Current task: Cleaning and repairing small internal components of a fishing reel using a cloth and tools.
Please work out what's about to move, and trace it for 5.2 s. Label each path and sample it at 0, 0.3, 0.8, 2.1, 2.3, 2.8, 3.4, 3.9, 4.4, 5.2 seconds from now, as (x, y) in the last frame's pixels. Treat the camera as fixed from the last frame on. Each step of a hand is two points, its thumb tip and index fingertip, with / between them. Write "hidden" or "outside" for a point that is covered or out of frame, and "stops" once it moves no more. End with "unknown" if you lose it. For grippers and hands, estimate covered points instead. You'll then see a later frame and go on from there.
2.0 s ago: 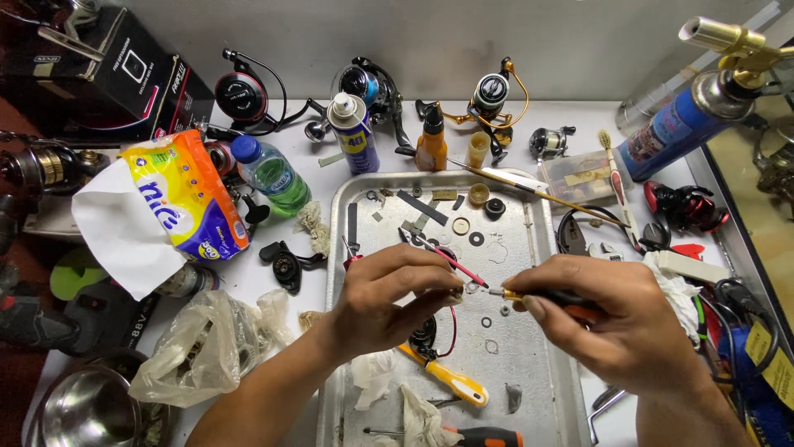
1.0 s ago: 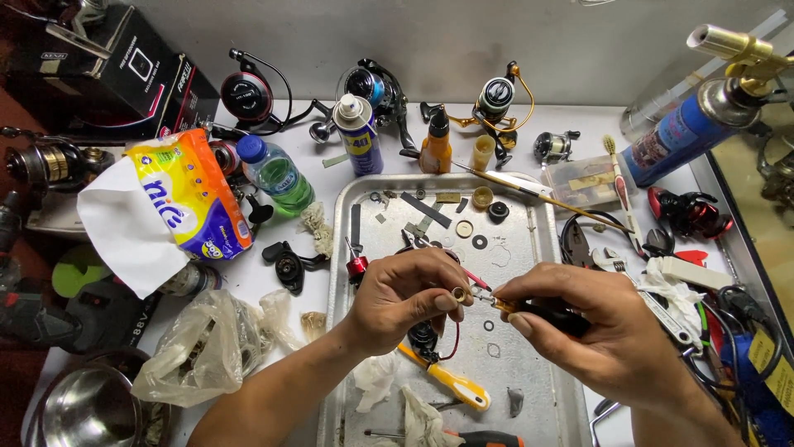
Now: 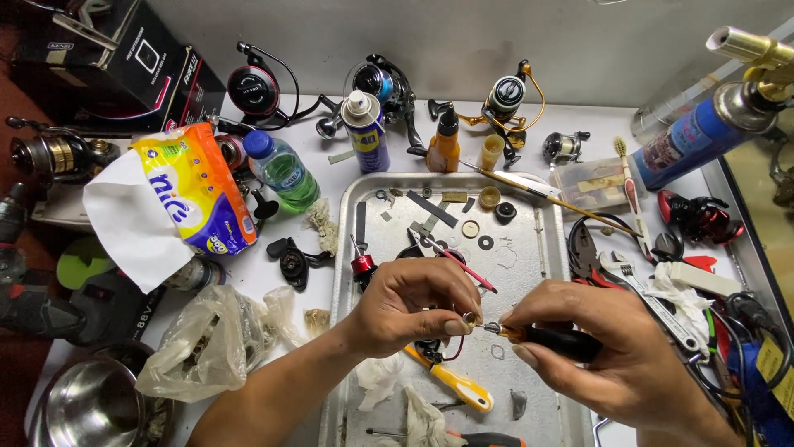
small brass reel part: (471, 319) (476, 327) (476, 323) (452, 289) (454, 290) (437, 276) (416, 271) (455, 313) (464, 314) (465, 296)
small black and orange screwdriver: (543, 337) (546, 347) (549, 350) (493, 320) (492, 322) (490, 325) (500, 361) stops
crumpled white tissue: (378, 380) (378, 380) (378, 380) (378, 380) (378, 380) (378, 380) (368, 373) (480, 317) (475, 336) (475, 321)
left hand: (463, 326)/(472, 313) (472, 337)/(477, 320) (475, 331)/(476, 314) (454, 293)/(447, 278) (458, 294)/(450, 280) (436, 286)/(435, 270) (408, 281)/(418, 265) (449, 324)/(458, 304) (461, 323)/(465, 307) (461, 306)/(468, 293)
right hand: (518, 348)/(507, 329) (517, 352)/(507, 333) (516, 349)/(512, 327) (502, 333)/(514, 320) (502, 332)/(515, 322) (502, 331)/(524, 324) (407, 392)/(402, 391) (484, 340)/(490, 327) (492, 331)/(488, 322) (497, 313)/(482, 300)

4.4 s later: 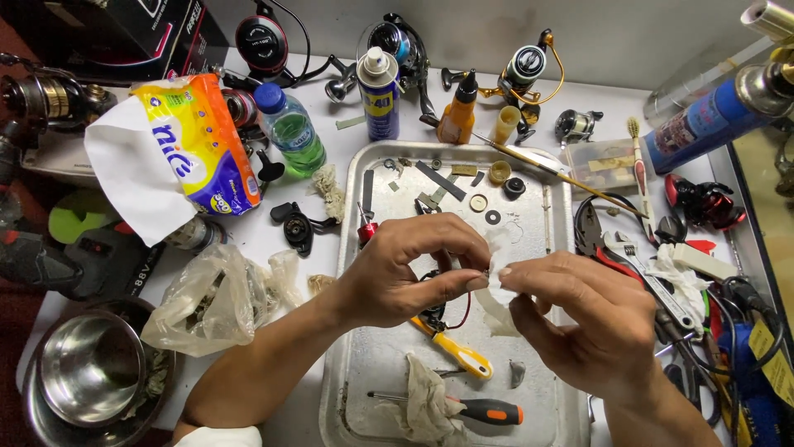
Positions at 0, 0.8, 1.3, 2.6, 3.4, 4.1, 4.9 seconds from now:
crumpled white tissue: (501, 292) (503, 276) (500, 261) (512, 275) (518, 290) (516, 319) (534, 317)
left hand: (484, 281)/(487, 267) (480, 267)/(487, 256) (487, 266)/(492, 260) (491, 271)/(495, 259) (490, 274)/(496, 264) (484, 277)/(492, 281) (479, 261)/(485, 290)
right hand: (513, 291)/(510, 282) (519, 274)/(505, 261) (507, 266)/(506, 257) (510, 278)/(512, 268) (514, 283)/(511, 269) (506, 293)/(512, 275) (528, 286)/(528, 268)

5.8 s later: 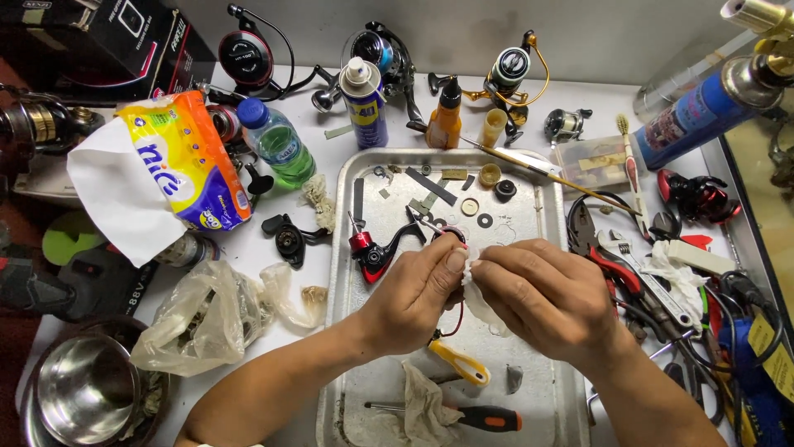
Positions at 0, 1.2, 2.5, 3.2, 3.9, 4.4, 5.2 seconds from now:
small brass reel part: hidden (458, 252) hidden hidden (472, 265) (477, 264) (479, 273)
crumpled white tissue: (483, 298) (514, 285) (475, 263) (492, 312) (496, 306) (513, 284) (499, 301)
left hand: (465, 258)/(456, 286) (445, 241)/(464, 272) (460, 250)/(456, 279) (460, 276)/(464, 277) (467, 274)/(467, 265) (477, 274)/(477, 272) (468, 276)/(478, 268)
right hand: (483, 286)/(479, 265) (533, 242)/(543, 232) (481, 276)/(474, 258) (480, 287)/(475, 275) (488, 280)/(480, 272) (490, 273)/(488, 261) (490, 281)/(486, 277)

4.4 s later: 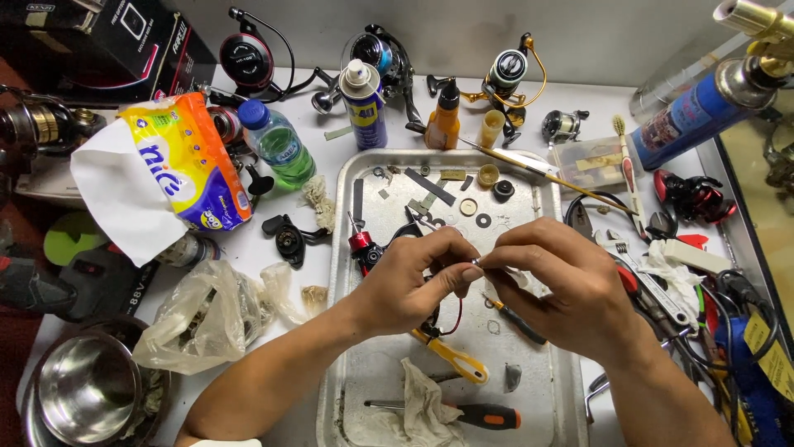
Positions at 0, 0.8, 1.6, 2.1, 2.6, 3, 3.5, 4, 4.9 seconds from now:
small brass reel part: (476, 263) (478, 273) (478, 281) (476, 277) (474, 273) (471, 278) (472, 273) stops
crumpled white tissue: (511, 283) (498, 300) (501, 306) (487, 296) (495, 300) (490, 313) (493, 303) (488, 306) (489, 309)
left hand: (476, 273)/(476, 271) (467, 275)/(477, 267) (470, 287)/(478, 277) (470, 284)/(469, 296) (471, 283)/(475, 273) (469, 281)/(489, 271) (467, 280)/(484, 291) (464, 270)/(484, 268) (467, 275)/(485, 269)
right hand: (489, 272)/(487, 260) (489, 281)/(485, 276) (494, 292)/(485, 282) (481, 293)/(478, 280) (485, 285)/(483, 272) (480, 283)/(477, 280) (484, 274)/(480, 289) (480, 273)/(480, 274) (479, 275)/(477, 275)

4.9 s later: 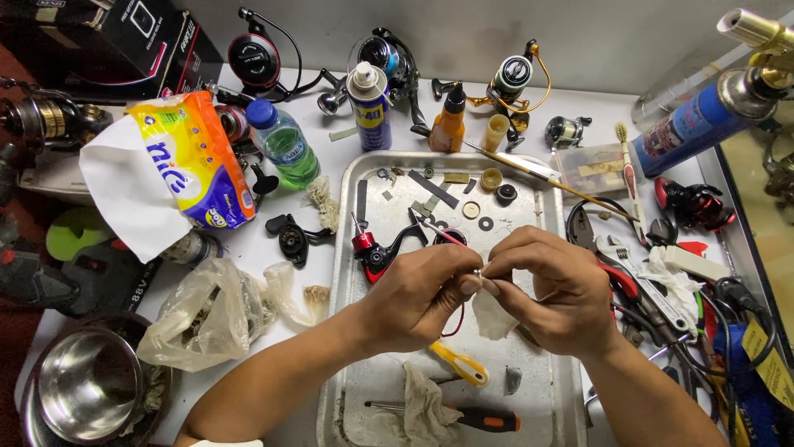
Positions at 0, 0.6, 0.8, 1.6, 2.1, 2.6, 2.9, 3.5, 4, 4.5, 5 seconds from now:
left hand: (472, 276)/(490, 270) (470, 268)/(479, 295) (474, 275)/(488, 287) (475, 279)/(493, 277) (470, 263)/(471, 301) (475, 268)/(487, 269) (472, 266)/(474, 299) (475, 271)/(488, 267) (474, 266)/(479, 281) (475, 267)/(482, 277) (478, 266)/(483, 265)

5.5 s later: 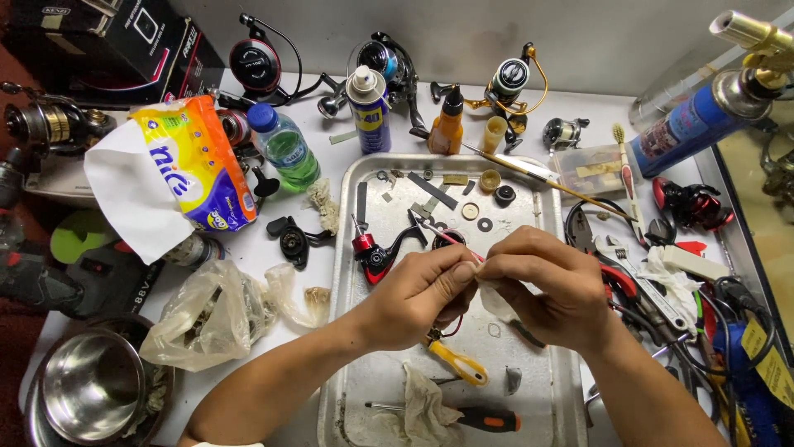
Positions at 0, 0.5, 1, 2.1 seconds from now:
small brass reel part: (474, 265) (476, 270) (472, 280) (469, 298)
crumpled white tissue: (496, 302) (535, 297) (548, 316) (511, 318)
left hand: (466, 262)/(479, 292) (464, 266)/(473, 299) (463, 282)/(468, 302) (459, 299)/(465, 309)
right hand: (483, 268)/(477, 273) (548, 251)/(550, 239) (533, 268)/(522, 246) (528, 303)/(489, 288)

